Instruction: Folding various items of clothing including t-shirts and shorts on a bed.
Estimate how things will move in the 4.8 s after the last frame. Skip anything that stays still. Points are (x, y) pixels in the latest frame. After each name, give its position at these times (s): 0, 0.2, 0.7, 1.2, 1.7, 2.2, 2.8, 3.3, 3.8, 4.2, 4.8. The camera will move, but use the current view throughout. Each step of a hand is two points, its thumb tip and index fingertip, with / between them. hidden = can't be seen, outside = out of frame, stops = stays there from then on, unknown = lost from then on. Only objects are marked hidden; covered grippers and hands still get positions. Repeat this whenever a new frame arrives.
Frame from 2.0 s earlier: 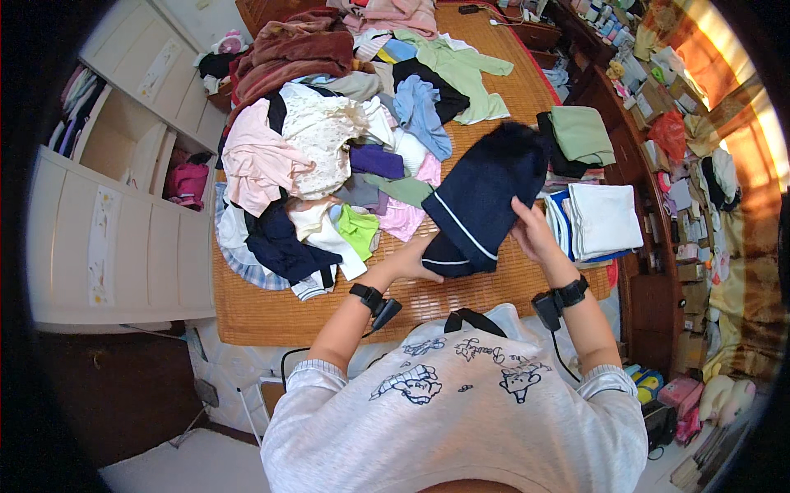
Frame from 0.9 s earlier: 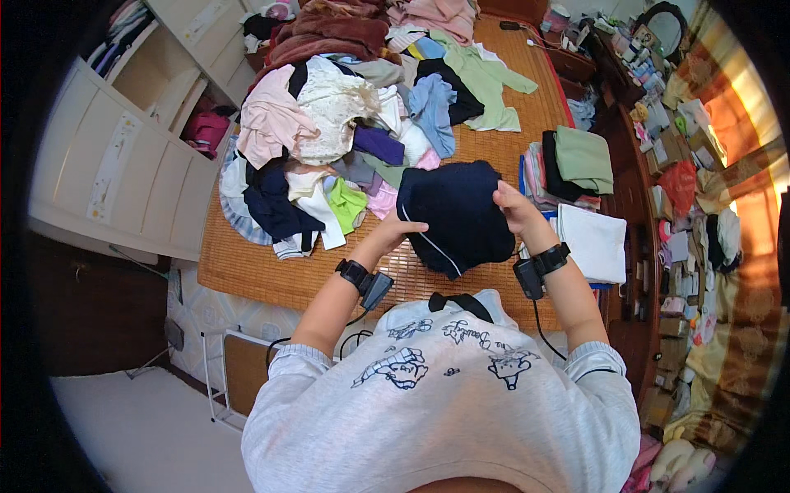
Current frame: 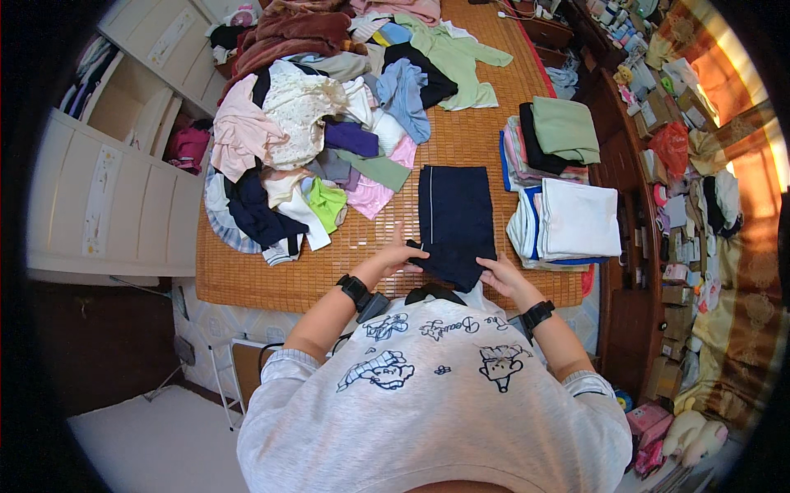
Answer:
navy pants with white stripe: (456, 224) (456, 220) (458, 133) (462, 108) (450, 170) (477, 132) (441, 250) (439, 234) (440, 242) (441, 244) (441, 259)
left hand: (426, 254)/(407, 229) (428, 242)/(426, 235) (423, 94)/(420, 83) (403, 31)/(385, 18) (420, 88)/(411, 86) (425, 142)/(422, 125) (430, 317)/(409, 314) (417, 222)/(395, 211) (417, 287)/(399, 276) (415, 287)/(400, 277) (413, 302)/(400, 290)
right hand: (479, 258)/(475, 251) (487, 249)/(479, 240) (515, 118)/(512, 92) (546, 50)/(552, 43) (505, 86)/(501, 95) (527, 147)/(522, 122) (472, 315)/(472, 306) (469, 225)/(476, 212) (463, 272)/(480, 266) (469, 282)/(479, 284) (473, 295)/(480, 296)

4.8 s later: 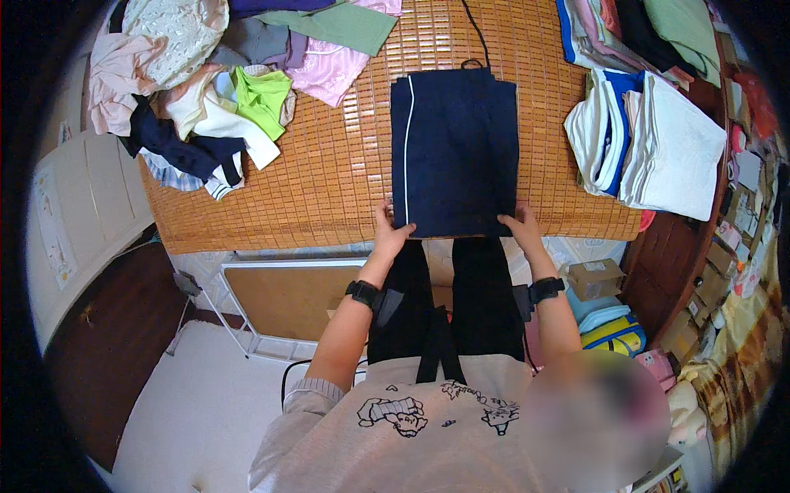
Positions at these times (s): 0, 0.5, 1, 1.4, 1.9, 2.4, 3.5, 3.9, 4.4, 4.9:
navy pants with white stripe: (454, 154) (456, 167) (447, 120) (448, 133) (450, 196) (524, 203) (776, 206) (697, 153) (697, 163) (698, 167)
left hand: (413, 222)/(393, 203) (397, 221)/(404, 206) (385, 94)/(372, 94) (414, 161)/(395, 150) (407, 215)/(406, 214) (449, 220)/(455, 207) (770, 187)/(761, 179) (662, 149)/(649, 126) (647, 146)/(624, 114) (425, 144)/(430, 151)
right hand: (502, 213)/(511, 212) (530, 200)/(521, 191) (497, 133)/(511, 122) (494, 143)/(518, 141) (491, 195)/(496, 192) (580, 220)/(583, 192) unknown

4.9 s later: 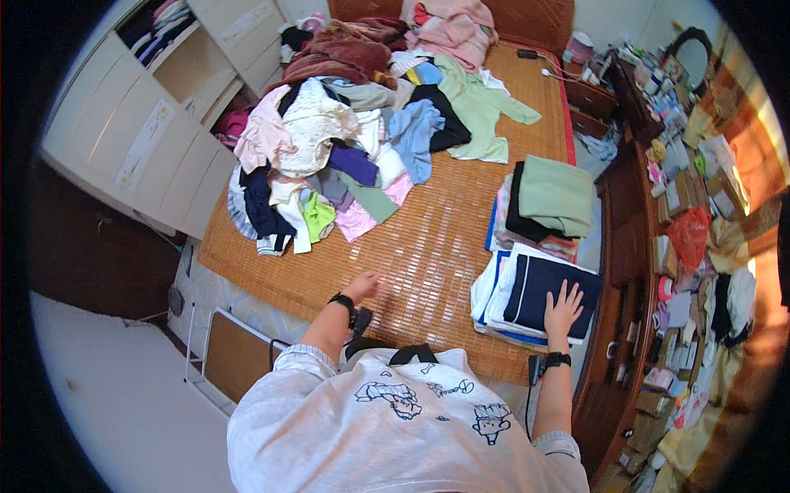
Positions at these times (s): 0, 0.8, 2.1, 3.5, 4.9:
white lace top: (316, 127) (316, 127) (313, 131) (315, 234) (281, 306)
left hand: (381, 273)/(383, 280) (317, 307)/(323, 311) (303, 176)/(307, 172) (285, 190)/(297, 155) (293, 292)/(283, 283)
right hand: (550, 295)/(567, 280) (491, 344)/(513, 328) (413, 431)/(410, 430) (337, 247)/(339, 231) (337, 297)/(330, 282)

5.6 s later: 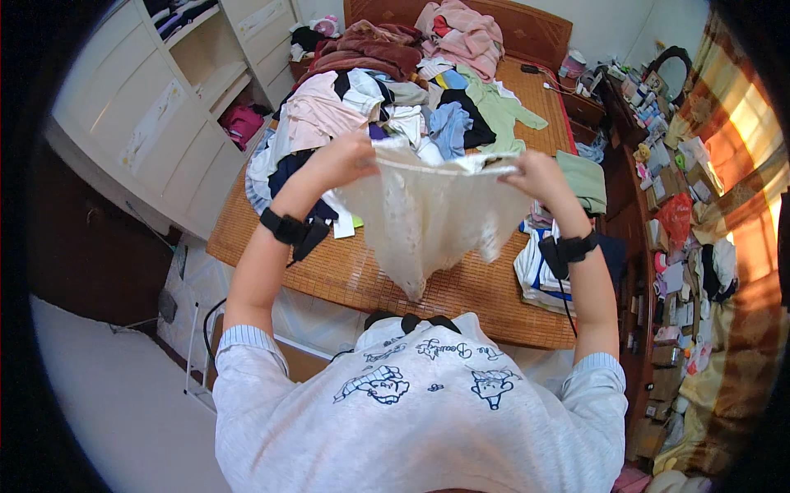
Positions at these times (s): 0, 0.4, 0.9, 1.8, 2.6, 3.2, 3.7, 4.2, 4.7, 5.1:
white lace top: (432, 212) (460, 150) (455, 205) (471, 170) (461, 213) (461, 217) (438, 301) (435, 263) (435, 241) (433, 255)
left hand: (378, 170)/(368, 161) (370, 105)/(361, 95) (376, 116)/(363, 100) (372, 116)/(373, 93) (367, 96)/(373, 68) (360, 205)/(370, 195) (370, 278)/(378, 264) (386, 231)/(386, 219) (403, 202)/(402, 193) (385, 245)/(375, 232)
right hand: (503, 185)/(514, 170) (552, 117)/(557, 101) (568, 150)/(569, 127) (595, 140)/(593, 120) (590, 115)/(584, 97) (539, 237)/(541, 223) (518, 305)/(513, 293) (503, 257)/(504, 245) (501, 217)/(502, 206) (478, 265)/(485, 248)

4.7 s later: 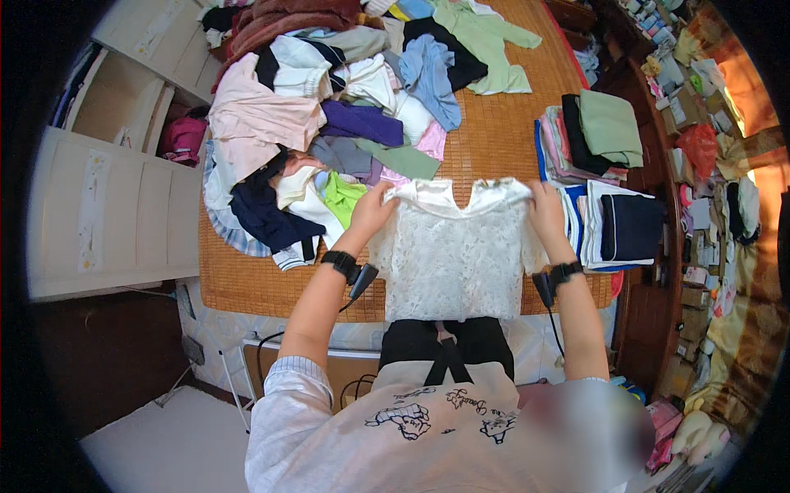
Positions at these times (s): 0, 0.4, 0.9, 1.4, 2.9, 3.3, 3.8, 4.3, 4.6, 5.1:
white lace top: (456, 250) (449, 242) (449, 242) (452, 241) (455, 254) (454, 259) (453, 269) (453, 267) (451, 215) (449, 217)
left hand: (400, 205)/(395, 190) (390, 243)/(372, 228) (386, 246)/(368, 227) (431, 259)/(424, 233) (384, 307)/(379, 298) (396, 316)/(389, 312) (401, 328)/(404, 326) (387, 301)/(372, 285) (343, 197)/(358, 197) (405, 264)/(396, 240)
right hand: (532, 199)/(531, 184) (504, 240)/(509, 219) (517, 234)/(538, 227) (480, 261)/(484, 238) (504, 325)/(514, 323) (504, 334)/(502, 329) (512, 333)/(509, 330) (530, 296)/(524, 295) (546, 207)/(529, 209) (484, 261)/(489, 246)

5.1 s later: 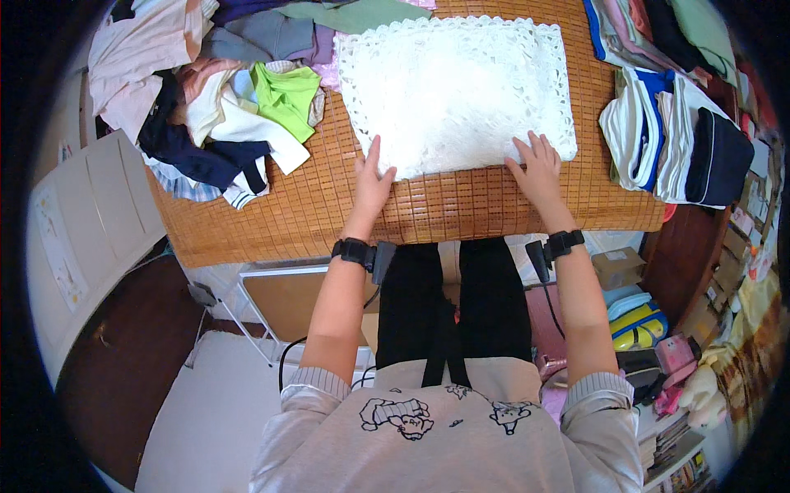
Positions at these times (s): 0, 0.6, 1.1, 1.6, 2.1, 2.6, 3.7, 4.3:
white lace top: (454, 96) (464, 155) (470, 160) (483, 152) (504, 101) (479, 148) (471, 147) (460, 196)
left hand: (394, 172)/(376, 139) (398, 190)/(382, 172) (412, 164)/(405, 148) (424, 120)/(436, 120) (415, 139)/(416, 117) (427, 162)/(421, 162) (407, 174)/(381, 162) (396, 222)/(406, 212)
right hand: (512, 162)/(518, 139) (527, 170)/(538, 149) (511, 184)/(511, 181) (556, 155)/(545, 152) (577, 175)/(577, 164) (541, 169)/(542, 169) (525, 173)/(543, 172) (523, 219)/(523, 200)

